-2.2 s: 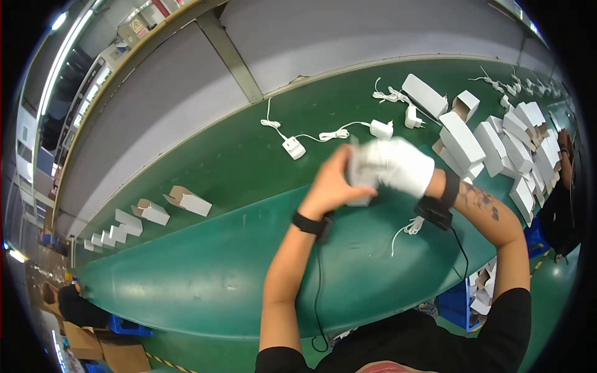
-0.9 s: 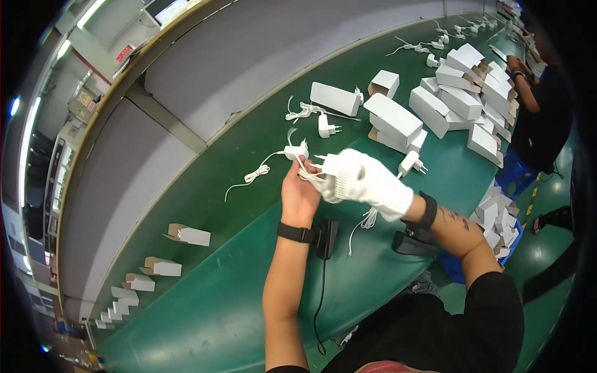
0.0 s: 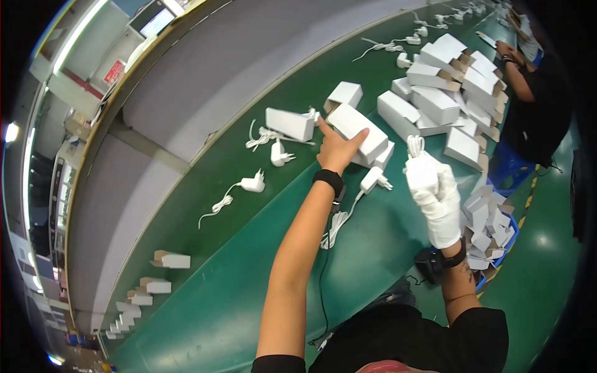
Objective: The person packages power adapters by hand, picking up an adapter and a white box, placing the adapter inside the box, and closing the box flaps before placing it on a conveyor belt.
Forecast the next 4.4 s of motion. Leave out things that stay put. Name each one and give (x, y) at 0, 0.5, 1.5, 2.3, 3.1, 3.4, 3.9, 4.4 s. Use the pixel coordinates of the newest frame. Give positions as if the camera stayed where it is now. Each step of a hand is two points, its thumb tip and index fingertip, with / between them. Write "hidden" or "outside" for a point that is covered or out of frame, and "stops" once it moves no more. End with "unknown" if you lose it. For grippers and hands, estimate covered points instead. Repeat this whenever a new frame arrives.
white cardboard box: (357, 131) (285, 190) (284, 229) (265, 225) (194, 236) stops
white cardboard box: (289, 124) (289, 124) (289, 124) (289, 124) (289, 124) (289, 124) (289, 124) (275, 146)
white power adapter: (422, 173) (413, 175) (301, 225) hidden (182, 239) (182, 239) hidden hidden
white power adapter: (253, 184) (253, 184) (253, 184) (253, 184) (233, 163) (314, 153) (324, 168) (376, 137)
left hand: (359, 133)/(316, 120) (285, 205)/(280, 173) (297, 247)/(287, 215) (280, 226)/(259, 203) (221, 203)/(230, 196) (245, 177)/(256, 168) (298, 146)/(308, 138) (280, 135)/(270, 151)
right hand: (412, 188)/(417, 164) (399, 182)/(418, 165) (312, 231)/(300, 220) (270, 216)/(260, 211) (240, 173)/(237, 155) (300, 171)/(292, 146) (321, 173)/(312, 157) (391, 122)/(361, 118)

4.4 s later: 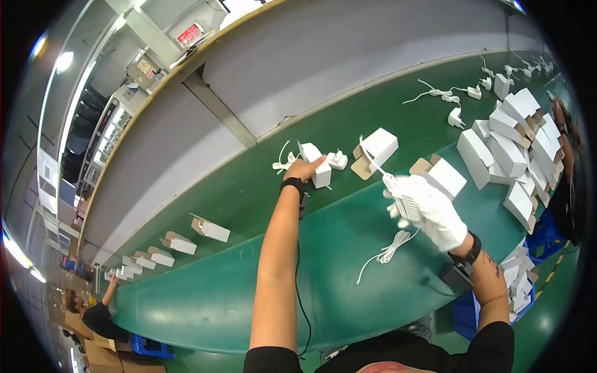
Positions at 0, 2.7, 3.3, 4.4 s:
white cardboard box: (315, 165) (247, 211) stops
white power adapter: hidden (399, 198) (414, 188) (449, 157)
left hand: (323, 156)/(309, 167) (340, 165)/(347, 172) (400, 179)/(408, 188) (373, 168)/(358, 141)
right hand: (424, 199)/(399, 177) (396, 195)/(396, 185) (418, 183)/(410, 174) (468, 151)/(446, 142)

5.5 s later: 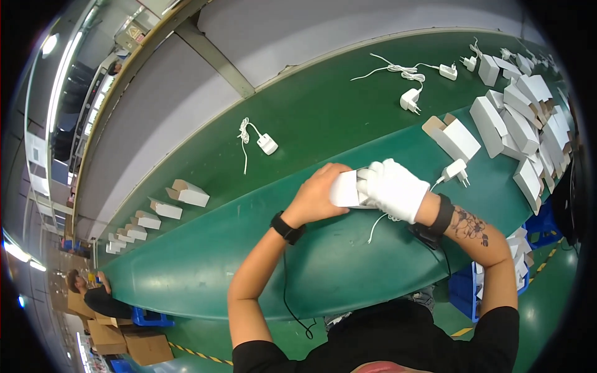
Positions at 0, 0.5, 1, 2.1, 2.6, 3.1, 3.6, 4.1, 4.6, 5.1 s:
white cardboard box: (345, 189) (282, 151) (209, 183) stops
white cardboard box: (452, 137) (452, 137) (452, 137) (452, 137) (476, 136) (459, 132) (374, 155) (365, 159) (395, 172) (401, 162)
white power adapter: (366, 185) (291, 142) hidden hidden hidden hidden hidden hidden hidden hidden
white power adapter: (267, 144) (267, 144) (263, 128) (468, 153) (527, 178) (522, 124) (488, 129) (512, 171) (448, 175) (414, 162)
left hand: (345, 206)/(349, 170) (300, 161)/(280, 135) (228, 155)/(203, 157) (451, 108)/(459, 109) (461, 141)/(482, 120) (436, 121)/(460, 117) (372, 163)/(371, 127) (352, 177)/(352, 140) (383, 186)/(387, 153) (407, 182)/(399, 144)
right hand: (374, 193)/(369, 187) (303, 133)/(295, 117) (264, 129)/(270, 123) (470, 156)/(465, 141) (536, 180)/(517, 170) (517, 124)/(518, 119) (479, 129)/(481, 126) (521, 166)/(497, 161) (453, 180)/(434, 178) (424, 165)/(416, 157)

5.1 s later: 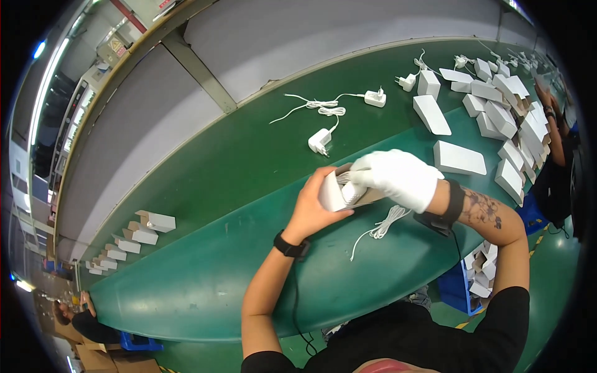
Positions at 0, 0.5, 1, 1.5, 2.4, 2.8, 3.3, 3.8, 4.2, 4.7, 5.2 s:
white cardboard box: (343, 189) (247, 164) (207, 195) stops
white cardboard box: (432, 115) (432, 115) (432, 115) (432, 115) (446, 118) (371, 147) (371, 182) (365, 183) (258, 157) (252, 172) (252, 172)
white power adapter: (353, 189) (247, 167) (225, 166) hidden hidden hidden hidden hidden hidden hidden hidden
white power adapter: (320, 141) (317, 145) (310, 82) (381, 171) (481, 160) (428, 206) (380, 182) hidden hidden hidden hidden
white power adapter: (375, 98) (375, 98) (375, 98) (375, 98) (375, 98) (375, 98) (375, 98) (375, 98) (322, 123) (314, 98) (408, 181)
left hand: (352, 209)/(341, 170) (263, 168)/(239, 153) (315, 145)/(339, 152) (352, 122)/(364, 113) (418, 132)/(431, 101) (381, 171)/(367, 125) (375, 215)/(376, 155) (377, 207)/(373, 158) (265, 147)/(241, 139) (320, 141)/(346, 143) (411, 133)/(421, 128)
right hand: (366, 190)/(355, 183) (313, 134)/(305, 133) (304, 98)/(299, 94) (380, 165)/(379, 152) (492, 153)/(494, 134) (445, 211)/(469, 159) (395, 187)/(387, 174) (375, 184)/(375, 177) (314, 123)/(329, 114) (310, 121)/(317, 108) (424, 177)/(429, 156)

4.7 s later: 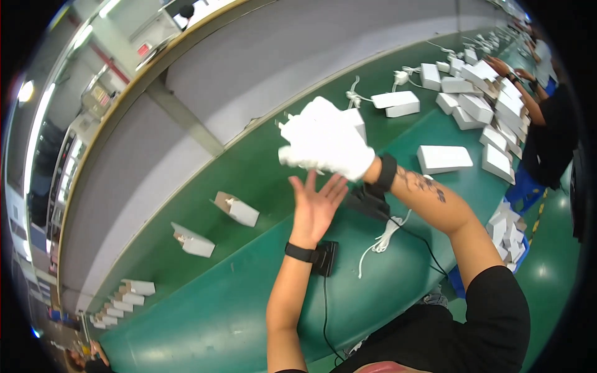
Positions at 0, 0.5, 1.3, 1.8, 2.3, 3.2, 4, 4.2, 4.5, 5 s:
white cardboard box: (444, 159) (444, 159) (378, 140) (361, 194) (365, 196) (261, 191) (259, 196) stops
white power adapter: (294, 131) (429, 180) (489, 202) (411, 203) (374, 189) (257, 184) (258, 187) (258, 187) (258, 187) hidden
white power adapter: (366, 104) (366, 104) (366, 104) (366, 104) (366, 104) (366, 104) (301, 129) (315, 65) (359, 107) (412, 142)
left hand: (304, 171)/(331, 168) (392, 145)/(401, 137) (392, 160)/(381, 125) (370, 215)/(364, 175) (383, 219)/(370, 172) (276, 181)/(250, 171) (241, 175)/(215, 170) (295, 166)/(290, 153) (314, 138)/(327, 132) (377, 131)/(382, 132)
right hand: (290, 151)/(296, 138) (414, 184)/(415, 162) (484, 213)/(487, 174) (414, 214)/(400, 189) (385, 196)/(384, 190) (318, 133)/(306, 131) (308, 129)/(306, 126) (310, 77)/(307, 72) (366, 110)/(345, 100) (403, 156)/(400, 143)

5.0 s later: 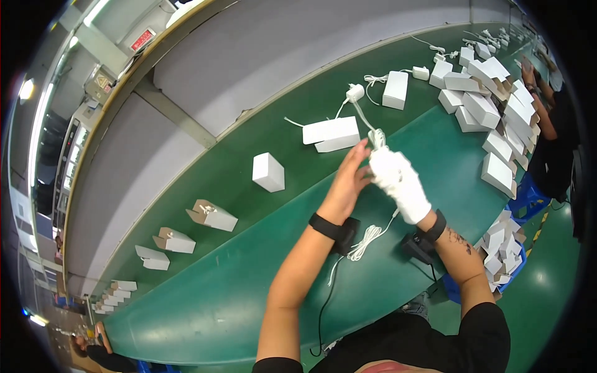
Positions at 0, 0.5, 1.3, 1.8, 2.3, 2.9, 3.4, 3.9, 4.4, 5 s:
white cardboard box: (331, 133) (311, 128) (331, 178) (368, 201) (390, 192) (284, 167) (280, 173) stops
white power adapter: (384, 166) (414, 147) (413, 201) (389, 195) (336, 179) (286, 165) (274, 168) stops
white power adapter: (354, 92) (354, 92) (354, 92) (354, 92) (354, 92) (340, 104) (334, 100) (411, 140) (423, 126) (412, 146)
left hand: (349, 143)/(358, 141) (335, 135)/(315, 123) (341, 203)/(329, 157) (377, 228)/(375, 177) (394, 221)/(390, 173) (299, 161)/(265, 147) (337, 148)/(334, 140) (354, 149)/(362, 152) (366, 139)/(384, 135) (371, 118)/(373, 112)
right hand: (377, 177)/(377, 158) (423, 138)/(411, 130) (442, 186)/(395, 189) (393, 201)/(384, 187) (403, 198)/(399, 188) (338, 105)/(333, 96) (337, 106)/(337, 100) (408, 153)/(407, 134) (423, 135)/(411, 111) (408, 158)/(394, 146)

